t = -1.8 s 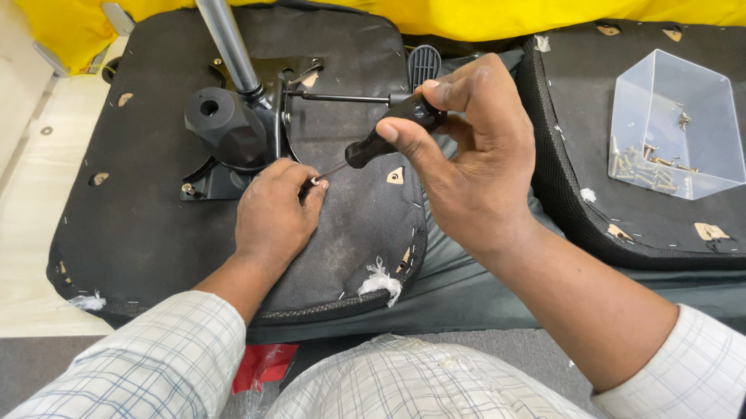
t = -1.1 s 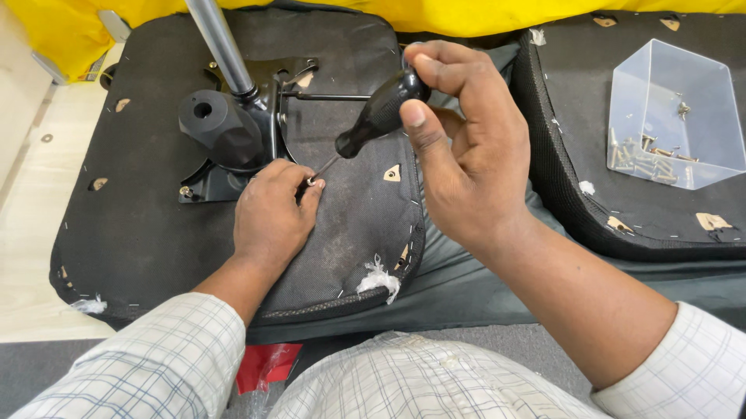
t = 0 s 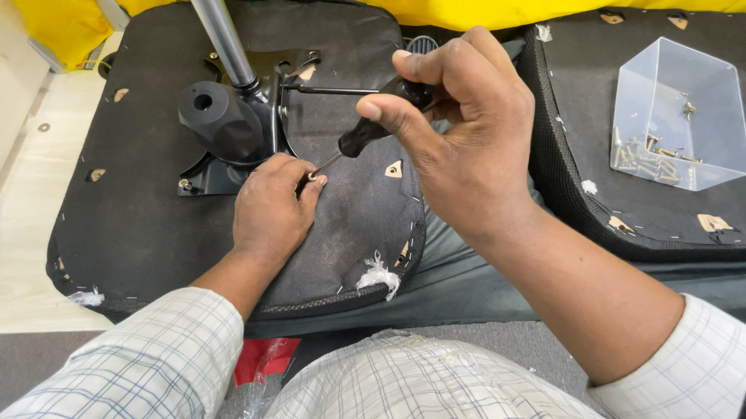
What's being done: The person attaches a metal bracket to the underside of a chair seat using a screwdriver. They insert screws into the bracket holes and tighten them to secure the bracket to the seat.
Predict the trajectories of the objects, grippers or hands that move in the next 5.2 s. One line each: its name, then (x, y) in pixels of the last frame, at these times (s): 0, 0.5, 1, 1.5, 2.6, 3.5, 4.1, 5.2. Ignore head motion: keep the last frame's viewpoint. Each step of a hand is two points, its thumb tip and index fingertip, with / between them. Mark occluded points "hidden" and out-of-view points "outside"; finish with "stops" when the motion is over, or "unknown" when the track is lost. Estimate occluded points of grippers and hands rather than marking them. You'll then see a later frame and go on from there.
black-handled screwdriver: (373, 122) (366, 114) (365, 118) (357, 121) (350, 145) (365, 156) (369, 155) (378, 151)
left hand: (322, 178)/(311, 174) (323, 179)/(310, 173) (321, 178)/(309, 173) (321, 188)/(309, 173) (322, 182)/(316, 172) (309, 178)/(309, 170) (306, 182)/(310, 175) (307, 185)/(310, 179)
right hand: (356, 97)/(392, 67) (378, 98)/(390, 50) (390, 98)/(409, 56) (365, 104)/(365, 54) (327, 165)/(331, 121) (382, 183)/(354, 143) (352, 172)/(353, 146) (408, 170)/(395, 143)

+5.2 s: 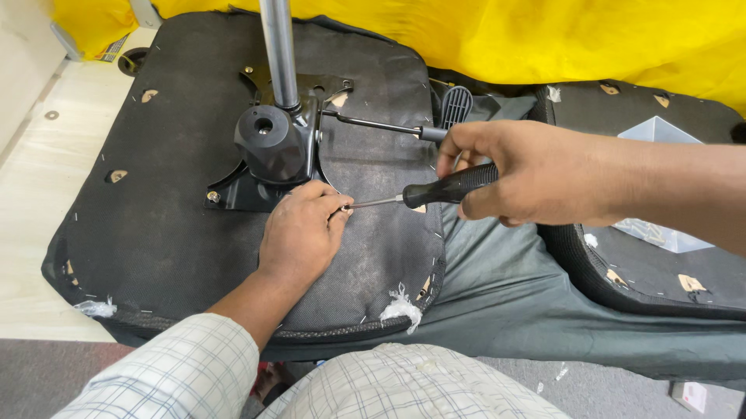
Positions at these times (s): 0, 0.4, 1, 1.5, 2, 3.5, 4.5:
black-handled screwdriver: (434, 192) (425, 203) (419, 188) (408, 204) (409, 203) (424, 190) (426, 193)
right hand: (463, 215)/(449, 187) (442, 222)/(419, 189) (452, 206)/(421, 170) (428, 203)/(433, 214) (419, 223)/(410, 198) (440, 192)/(440, 192) (444, 212)/(421, 180)

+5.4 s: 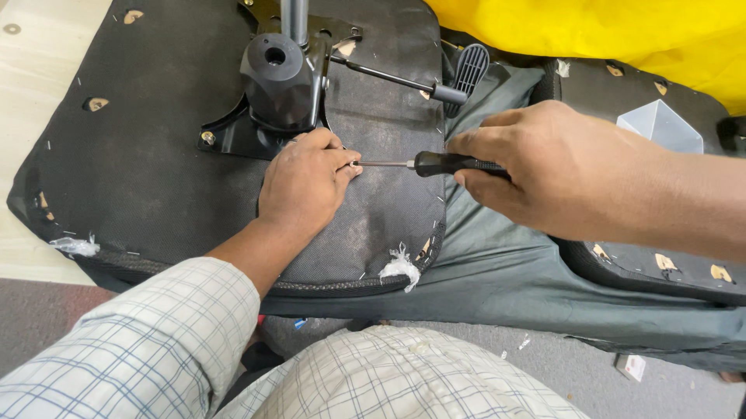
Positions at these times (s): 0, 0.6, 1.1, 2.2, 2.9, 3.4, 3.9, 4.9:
black-handled screwdriver: (438, 164) (445, 170) (442, 180) (452, 166) (420, 183) (399, 197) stops
left hand: (360, 168)/(357, 161) (357, 168)/(354, 158) (356, 168)/(352, 153) (348, 161)/(352, 142) (354, 166)/(351, 161) stops
right hand: (461, 185)/(448, 150) (470, 194)/(458, 156) (471, 172)/(460, 194) (478, 170)/(459, 169) (430, 213)/(431, 191) (403, 224)/(420, 196) stops

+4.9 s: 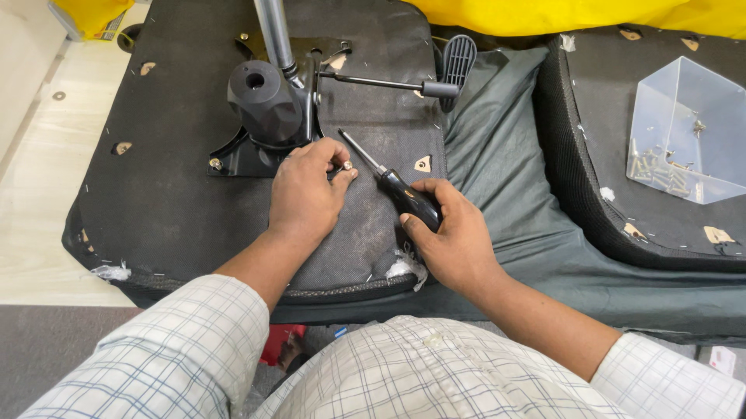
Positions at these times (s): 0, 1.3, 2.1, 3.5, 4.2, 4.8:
black-handled screwdriver: (397, 191) (436, 155) (428, 154) (438, 154) (426, 149) (423, 153)
right hand: (407, 219)/(416, 192) (465, 171)/(446, 138) (479, 173)/(441, 140) (474, 167)/(471, 152) (443, 138)/(445, 145) (446, 146)/(445, 161)

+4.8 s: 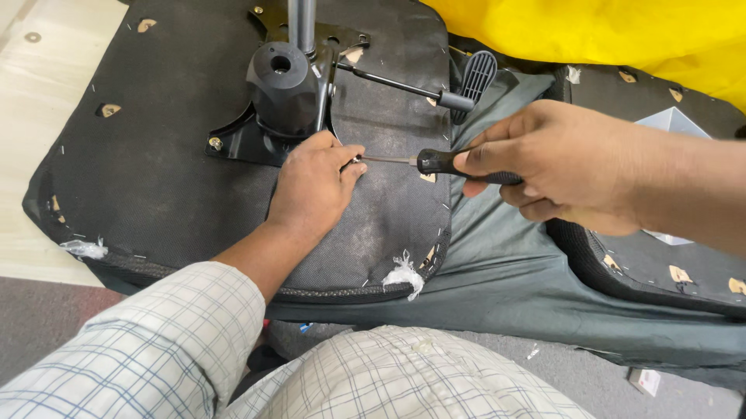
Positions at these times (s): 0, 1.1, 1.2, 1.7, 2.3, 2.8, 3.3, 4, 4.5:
black-handled screwdriver: (443, 163) (440, 155) (437, 161) (451, 145) (441, 150) (441, 153) (444, 153) (451, 158) (449, 156)
right hand: (470, 160)/(462, 174) (483, 179)/(448, 138) (454, 189)/(423, 150) (506, 166)/(475, 130) (473, 169)/(466, 130) (465, 171)/(429, 154) (477, 179)/(443, 138) (475, 182)/(470, 149) (475, 169)/(465, 160)

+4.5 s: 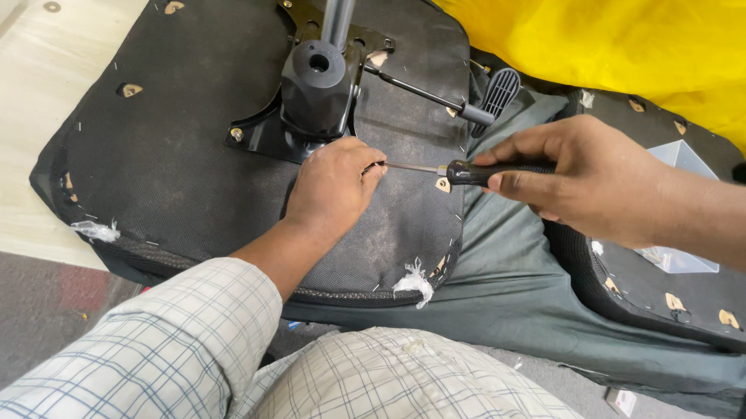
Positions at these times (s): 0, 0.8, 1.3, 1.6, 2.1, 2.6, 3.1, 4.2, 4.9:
black-handled screwdriver: (470, 173) (484, 222) (446, 229) (440, 233) (432, 235) (377, 191) (238, 91) (160, 11) (158, 2)
small metal screw: (379, 164) (374, 158) (340, 165) (379, 182) (395, 182) hidden hidden hidden hidden
left hand: (384, 169)/(381, 163) (376, 160)/(373, 138) (338, 148)/(330, 149) (383, 190)/(370, 182) (397, 200)/(377, 182) (254, 162)/(243, 146) (222, 151)/(223, 133) (229, 135)/(228, 135) (224, 109)/(218, 82)
right hand: (495, 188)/(484, 178) (519, 228)/(493, 224) (463, 243)/(450, 228) (449, 250)/(446, 230) (447, 258)/(441, 238) (404, 233)/(411, 198) (228, 88)/(266, 30) outside outside

